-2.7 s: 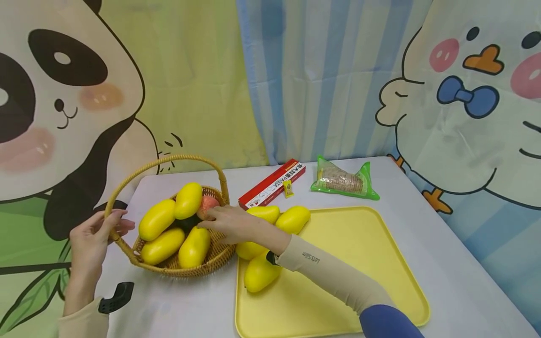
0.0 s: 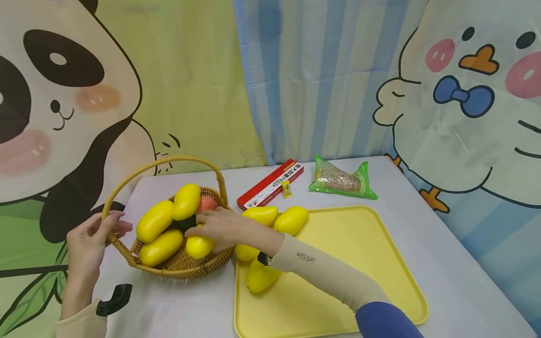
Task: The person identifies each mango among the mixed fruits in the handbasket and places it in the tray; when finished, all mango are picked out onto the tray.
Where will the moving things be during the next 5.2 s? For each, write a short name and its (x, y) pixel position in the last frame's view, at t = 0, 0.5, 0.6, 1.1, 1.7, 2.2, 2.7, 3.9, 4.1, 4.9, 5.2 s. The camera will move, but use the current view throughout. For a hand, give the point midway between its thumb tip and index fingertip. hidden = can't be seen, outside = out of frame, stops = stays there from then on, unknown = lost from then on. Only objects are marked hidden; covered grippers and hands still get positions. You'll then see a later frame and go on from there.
yellow mango: (202, 244) (237, 226) (243, 227) (270, 230) (292, 239) (295, 243) (294, 243) (297, 240) stops
right hand: (196, 245) (229, 228) (235, 228) (263, 232) (286, 240) (290, 245) (288, 245) (252, 237) (234, 233) (184, 203) (183, 201)

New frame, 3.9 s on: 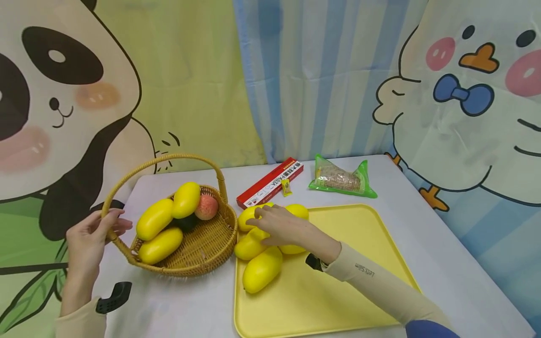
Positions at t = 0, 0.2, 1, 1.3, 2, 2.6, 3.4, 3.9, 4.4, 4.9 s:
yellow mango: (186, 199) (186, 199) (186, 199) (186, 201) (184, 203) (183, 207) (217, 225) (254, 230) (285, 249) (299, 263)
right hand: (252, 235) (234, 231) (184, 201) (183, 200) (179, 204) (179, 205) (210, 225) (251, 232) (280, 250) (297, 265)

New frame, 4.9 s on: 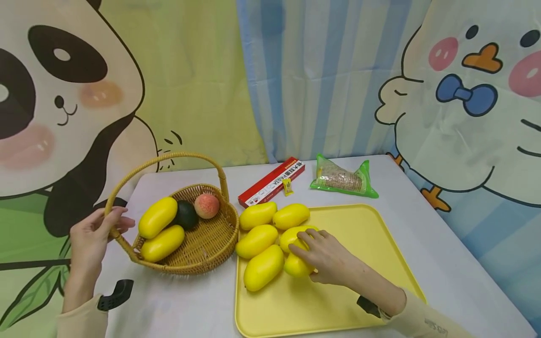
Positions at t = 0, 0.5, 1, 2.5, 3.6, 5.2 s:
yellow mango: (162, 243) (162, 243) (162, 243) (162, 243) (160, 245) (175, 255)
right hand: (298, 264) (298, 269) (295, 271) (229, 239) (152, 247) (170, 259)

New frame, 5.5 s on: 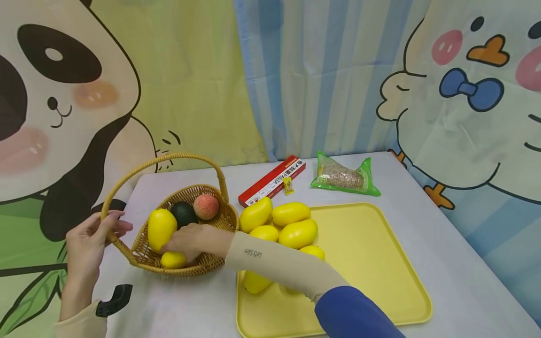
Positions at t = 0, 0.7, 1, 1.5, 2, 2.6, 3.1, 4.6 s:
yellow mango: (176, 256) (213, 230) (243, 219) (291, 207) (325, 208) (326, 213) (325, 213) (330, 216)
right hand: (171, 261) (205, 236) (235, 224) (283, 211) (318, 210) (318, 215) (316, 214) (169, 230)

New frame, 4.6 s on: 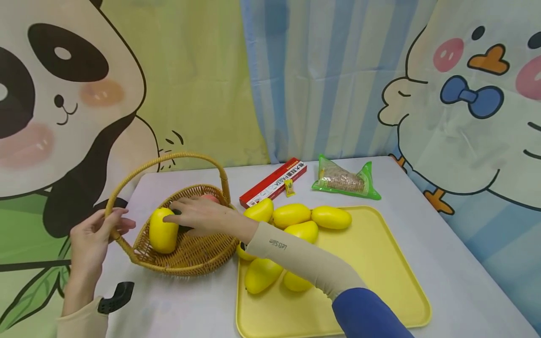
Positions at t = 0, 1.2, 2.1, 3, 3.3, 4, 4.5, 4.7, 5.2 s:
yellow mango: (163, 230) (163, 237) (177, 253) (193, 242) (206, 224) (286, 217) (318, 226) (325, 230) (333, 240)
right hand: (172, 228) (155, 236) (175, 259) (184, 249) (198, 232) (278, 219) (311, 228) (318, 232) (325, 242)

